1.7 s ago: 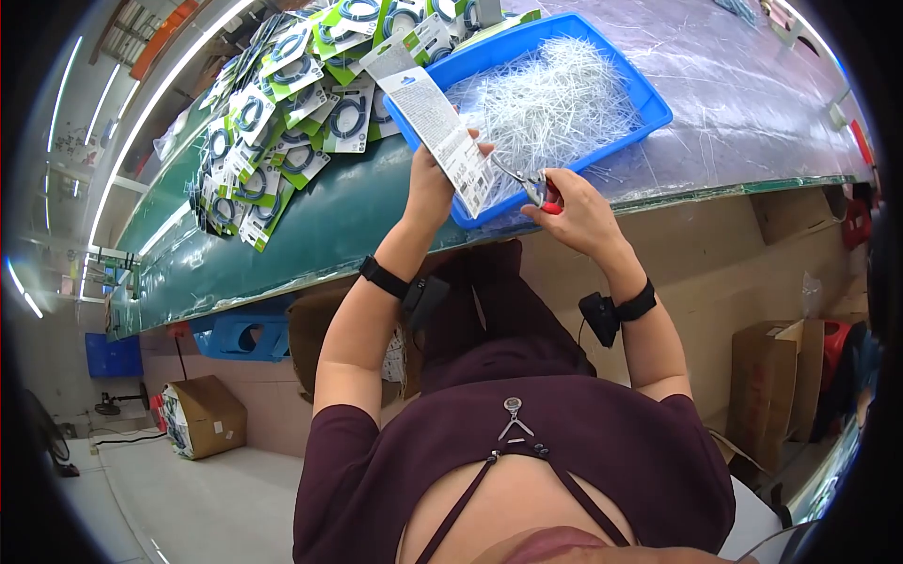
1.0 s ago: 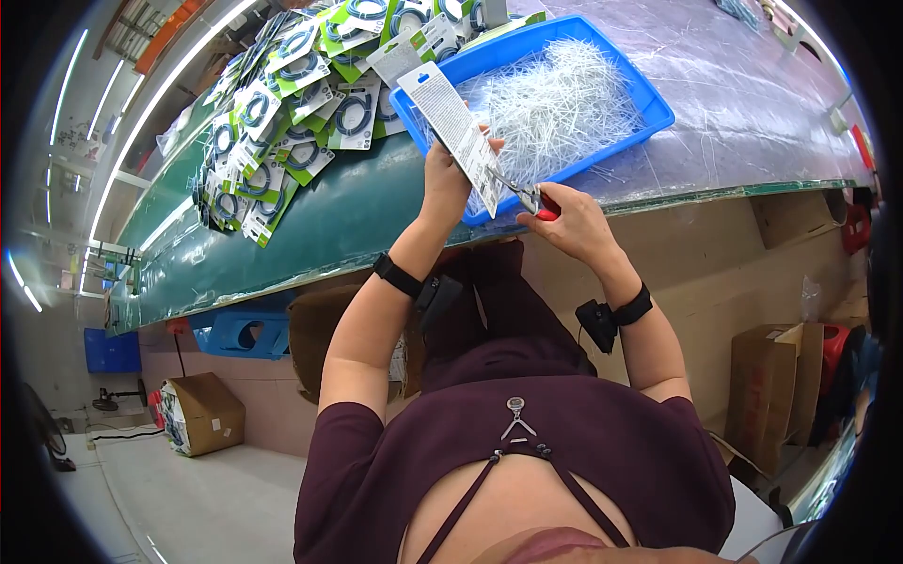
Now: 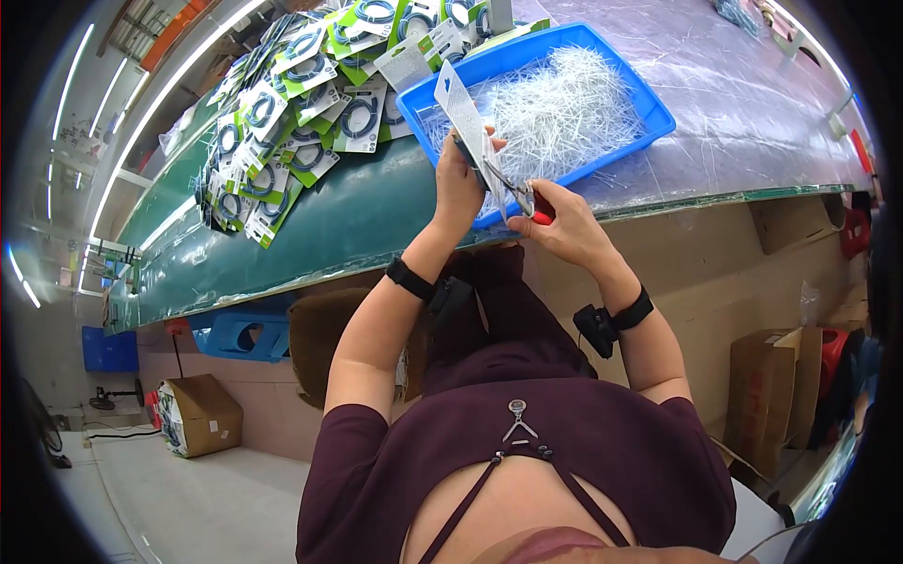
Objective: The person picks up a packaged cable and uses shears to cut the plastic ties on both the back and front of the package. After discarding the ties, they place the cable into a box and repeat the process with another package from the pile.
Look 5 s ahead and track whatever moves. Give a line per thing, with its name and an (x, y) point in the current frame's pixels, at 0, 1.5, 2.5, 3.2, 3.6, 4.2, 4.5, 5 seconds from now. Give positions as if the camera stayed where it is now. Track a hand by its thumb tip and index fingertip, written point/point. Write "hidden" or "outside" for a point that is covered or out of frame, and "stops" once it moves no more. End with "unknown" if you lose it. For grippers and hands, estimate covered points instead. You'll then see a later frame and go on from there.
red-handled shears: (526, 200) (544, 188) (543, 180) (521, 157) (501, 170) (441, 183) (538, 99) (591, 173)
green and white cable package: (468, 134) (452, 133) (443, 135) (450, 148) (428, 170) (330, 231) (309, 351) hidden
left hand: (484, 149)/(477, 114) (453, 149)/(437, 131) (466, 175)/(434, 139) (465, 174)/(444, 146) (451, 195)/(432, 169) (342, 253)/(329, 242) (305, 354)/(289, 346) (372, 138)/(335, 124)
right hand: (511, 224)/(527, 191) (540, 211)/(564, 178) (554, 198)/(566, 159) (515, 178)/(530, 151) (497, 191)/(501, 160) (456, 186)/(431, 170) (527, 119)/(535, 98) (616, 157)/(564, 169)

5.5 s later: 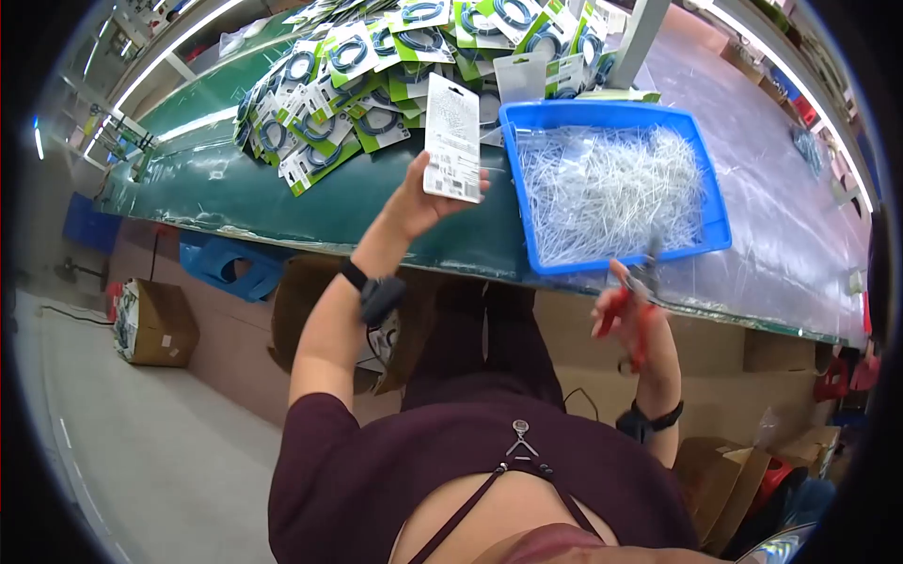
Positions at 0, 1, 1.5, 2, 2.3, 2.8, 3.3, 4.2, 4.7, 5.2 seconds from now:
red-handled shears: (636, 293) (594, 234) (601, 239) (601, 244) (600, 248) (601, 265) (594, 274) (617, 257) (627, 257) (617, 252)
green and white cable package: (453, 138) (545, 184) (571, 188) (577, 195) (577, 198) (570, 184) (553, 201) (561, 163) (549, 172) (536, 158)
left hand: (437, 152)/(462, 155) (528, 212)/(558, 201) (557, 205)/(575, 197) (554, 210)/(585, 213) (558, 210)/(586, 214) (552, 198)/(588, 199) (566, 224)/(570, 193) (567, 219)/(557, 189) (569, 226)/(560, 190) (558, 220)/(548, 182)
right hand: (645, 306)/(618, 267) (584, 255)/(610, 232) (590, 261)/(620, 233) (586, 265)/(618, 234) (585, 267)/(611, 239) (588, 290)/(621, 259) (581, 294)/(600, 275) (610, 283)/(648, 257) (602, 281)/(632, 255) (607, 276)/(646, 245)

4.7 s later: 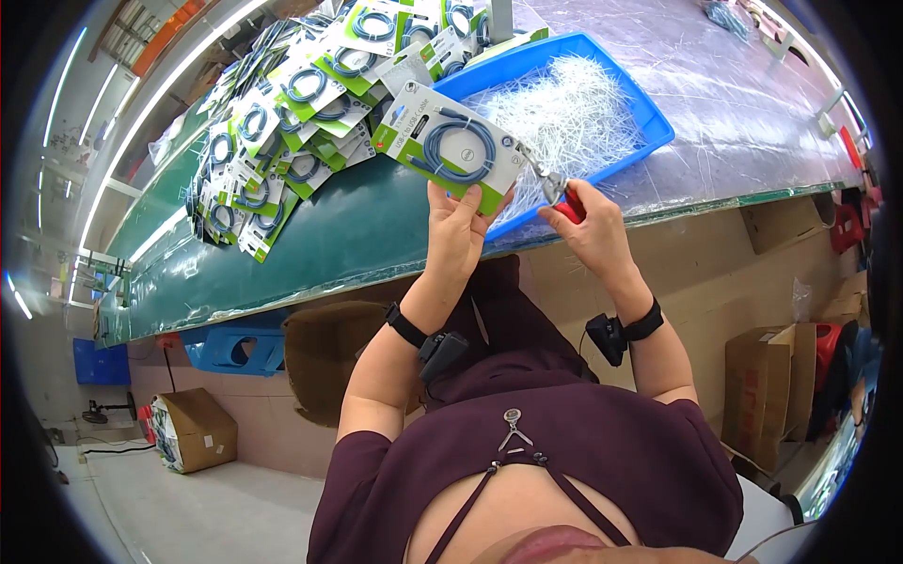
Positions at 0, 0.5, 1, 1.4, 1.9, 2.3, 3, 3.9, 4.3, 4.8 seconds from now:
red-handled shears: (555, 189) (538, 188) (539, 189) (517, 158) (510, 173) (513, 172) (570, 108) (574, 159) (470, 229) (519, 212)
green and white cable package: (449, 145) (430, 140) (432, 140) (437, 149) (443, 159) (446, 165) (294, 301) hidden hidden hidden
green and white cable package: (268, 223) (268, 223) (268, 223) (268, 223) (268, 223) (268, 223) (268, 223) (287, 221) (336, 229) (450, 204)
right hand: (539, 221)/(560, 185) (540, 215)/(563, 169) (545, 216)/(562, 172) (516, 182)/(531, 150) (512, 193)/(519, 158) (514, 193)/(520, 158) (565, 128)/(574, 110) (558, 178)/(561, 142) (469, 249)/(467, 200) (519, 239)/(536, 197)

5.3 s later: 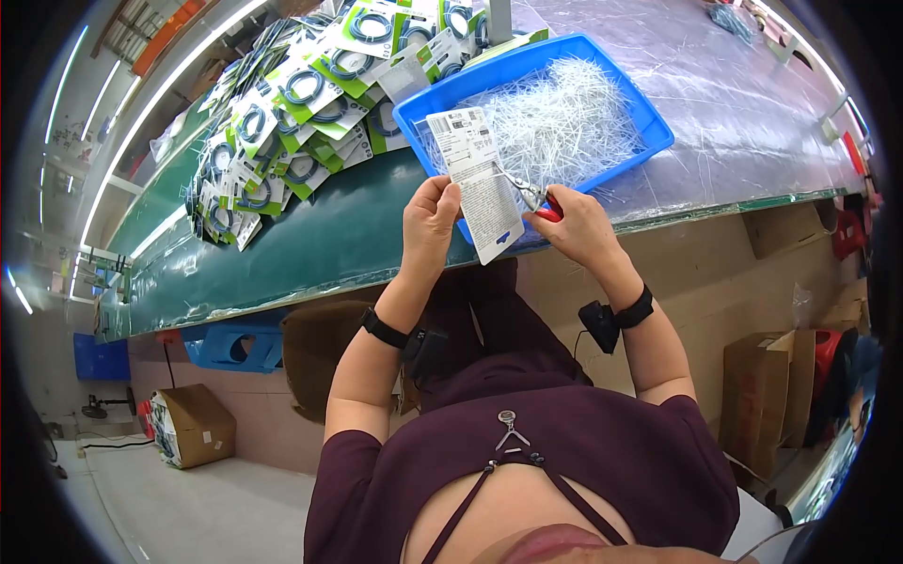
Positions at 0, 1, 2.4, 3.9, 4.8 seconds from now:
red-handled shears: (535, 199) (538, 200) (534, 182) (541, 107) (595, 222)
green and white cable package: (476, 183) (486, 178) (486, 173) (345, 350) hidden
left hand: (452, 186)/(464, 185) (460, 170)/(477, 174) (487, 195)/(460, 160) (342, 356)/(326, 332) (380, 113)/(377, 112)
right hand: (531, 221)/(550, 194) (534, 224)/(553, 184) (534, 208)/(555, 165) (543, 122)/(557, 105) (580, 242)/(585, 203)

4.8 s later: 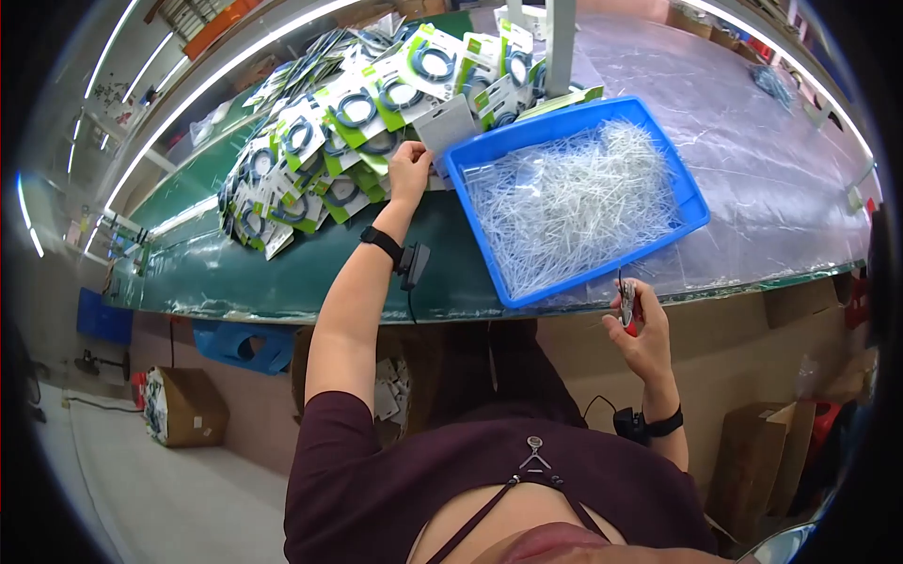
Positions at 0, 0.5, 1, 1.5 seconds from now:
red-handled shears: (626, 303) (587, 319) (526, 302) (540, 281)
green and white cable package: (446, 125) (432, 145) (389, 239) (455, 250)
left hand: (430, 152)/(427, 149) (428, 180)/(424, 171) (380, 249)/(387, 242) (458, 265)/(464, 246)
right hand: (608, 320)/(620, 283) (571, 333)/(580, 292) (524, 320)/(538, 282) (544, 299)/(559, 266)

